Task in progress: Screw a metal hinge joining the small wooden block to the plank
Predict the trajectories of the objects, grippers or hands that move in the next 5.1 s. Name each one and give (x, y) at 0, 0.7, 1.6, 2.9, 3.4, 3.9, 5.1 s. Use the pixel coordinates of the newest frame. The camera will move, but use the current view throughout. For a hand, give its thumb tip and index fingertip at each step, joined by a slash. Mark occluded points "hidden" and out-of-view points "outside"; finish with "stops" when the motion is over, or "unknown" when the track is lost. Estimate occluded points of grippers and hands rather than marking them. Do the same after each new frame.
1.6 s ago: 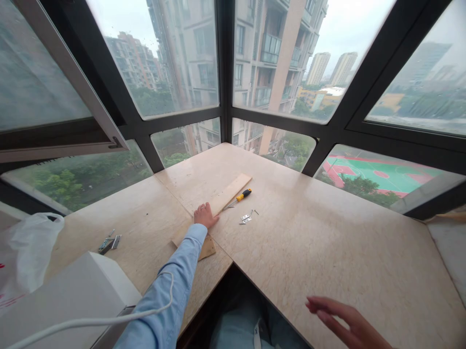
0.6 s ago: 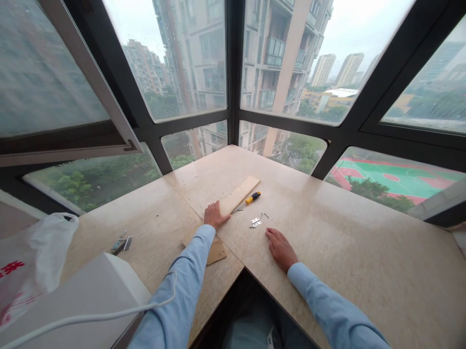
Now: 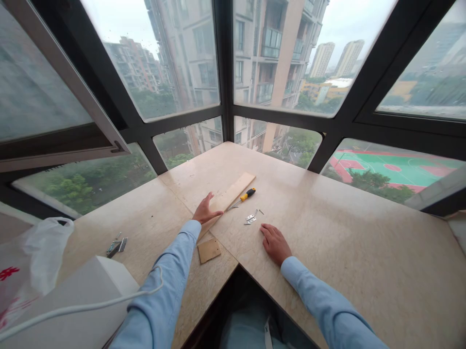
long light wooden plank: (222, 204) (221, 203) (292, 204) hidden hidden hidden (439, 348)
left hand: (223, 213)/(212, 192) (221, 213)/(209, 194) (294, 225)/(267, 200) (332, 287)/(323, 272) (316, 280)/(309, 267) (301, 278)/(298, 269) (300, 280)/(303, 279)
right hand: (266, 237)/(259, 228) (266, 236)/(259, 229) (314, 227)/(304, 219) unknown

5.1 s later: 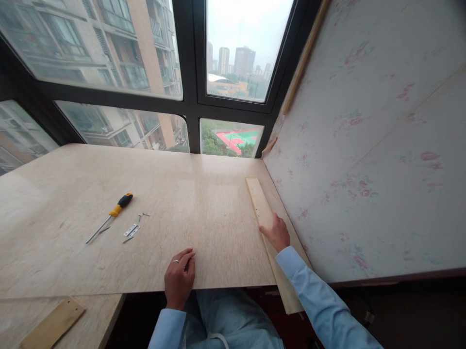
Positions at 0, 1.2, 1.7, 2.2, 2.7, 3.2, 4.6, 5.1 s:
small wooden block: (53, 326) (53, 326) (55, 335) (84, 286) (215, 223) (245, 223) (242, 215) (249, 214)
right hand: (262, 225)/(273, 214) (84, 326)/(59, 294) (76, 336)/(44, 310) (103, 297)/(79, 258) (218, 236)/(218, 206) (248, 233)/(249, 211) (251, 229)/(258, 214) (252, 229)/(259, 211)

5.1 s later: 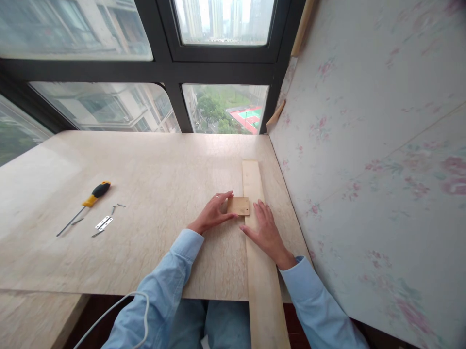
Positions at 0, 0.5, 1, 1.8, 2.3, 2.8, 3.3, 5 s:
left hand: (236, 215)/(235, 192) (236, 216)/(234, 194) (237, 216)/(234, 194) (228, 215)/(227, 196) (229, 219)/(228, 196) (165, 208)/(165, 199) (99, 230)/(104, 228) (102, 233)/(103, 228)
right hand: (241, 225)/(253, 203) (243, 226)/(247, 208) (244, 226)/(247, 207) (244, 225)/(252, 206) (245, 225)/(252, 207) (245, 228)/(254, 208) (247, 229)/(255, 207) (249, 219)/(256, 202)

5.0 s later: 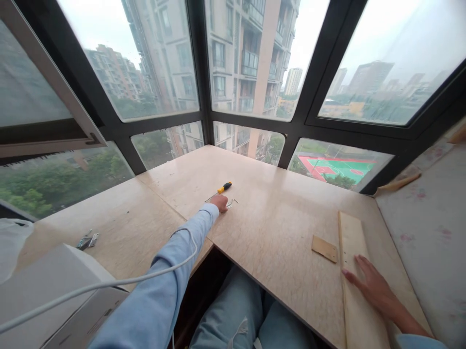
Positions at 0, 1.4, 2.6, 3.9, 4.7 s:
small metal hinge: (228, 205) (252, 202) (307, 239) (319, 244) (317, 244)
left hand: (225, 210)/(224, 208) (252, 205)/(249, 206) (309, 241)/(301, 238) (320, 246)/(319, 244) (320, 250)/(314, 244)
right hand: (343, 268)/(351, 258) (353, 269)/(357, 260) (331, 259)/(332, 241) (321, 242)/(315, 240) (319, 244)/(312, 240)

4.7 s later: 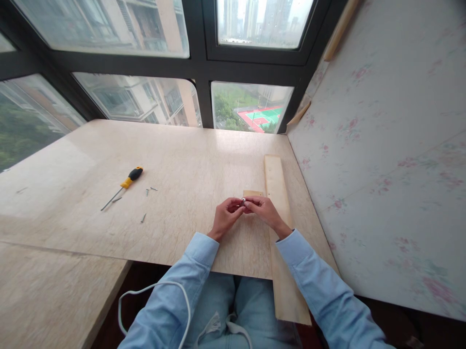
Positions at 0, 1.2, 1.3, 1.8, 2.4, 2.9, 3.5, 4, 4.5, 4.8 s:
small metal hinge: (243, 203) (244, 206) (244, 206) (244, 207) (249, 210) (263, 203) (268, 197) stops
left hand: (246, 208)/(242, 203) (246, 210)/(247, 202) (246, 211)/(247, 202) (245, 209)/(247, 202) (246, 210)/(247, 207) (265, 201)/(261, 202) (269, 195)/(264, 190) (266, 196)/(266, 192) (264, 196)/(263, 191) (260, 196)/(259, 184)
right hand: (244, 203)/(240, 200) (243, 207)/(241, 209) (243, 207)/(241, 208) (245, 207)/(242, 209) (251, 208)/(248, 209) (266, 201)/(267, 205) (268, 200)/(268, 191) stops

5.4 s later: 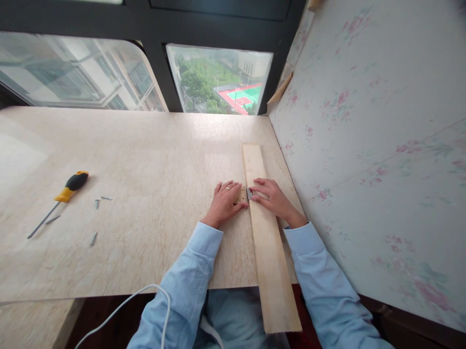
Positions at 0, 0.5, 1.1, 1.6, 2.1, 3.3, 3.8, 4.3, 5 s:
left hand: (246, 203)/(243, 185) (247, 203)/(249, 187) (246, 201)/(251, 185) (248, 201)/(253, 183) (247, 200)/(248, 185) (248, 201)/(249, 187) (245, 209)/(250, 189) (245, 204)/(247, 186) (245, 203)/(246, 186)

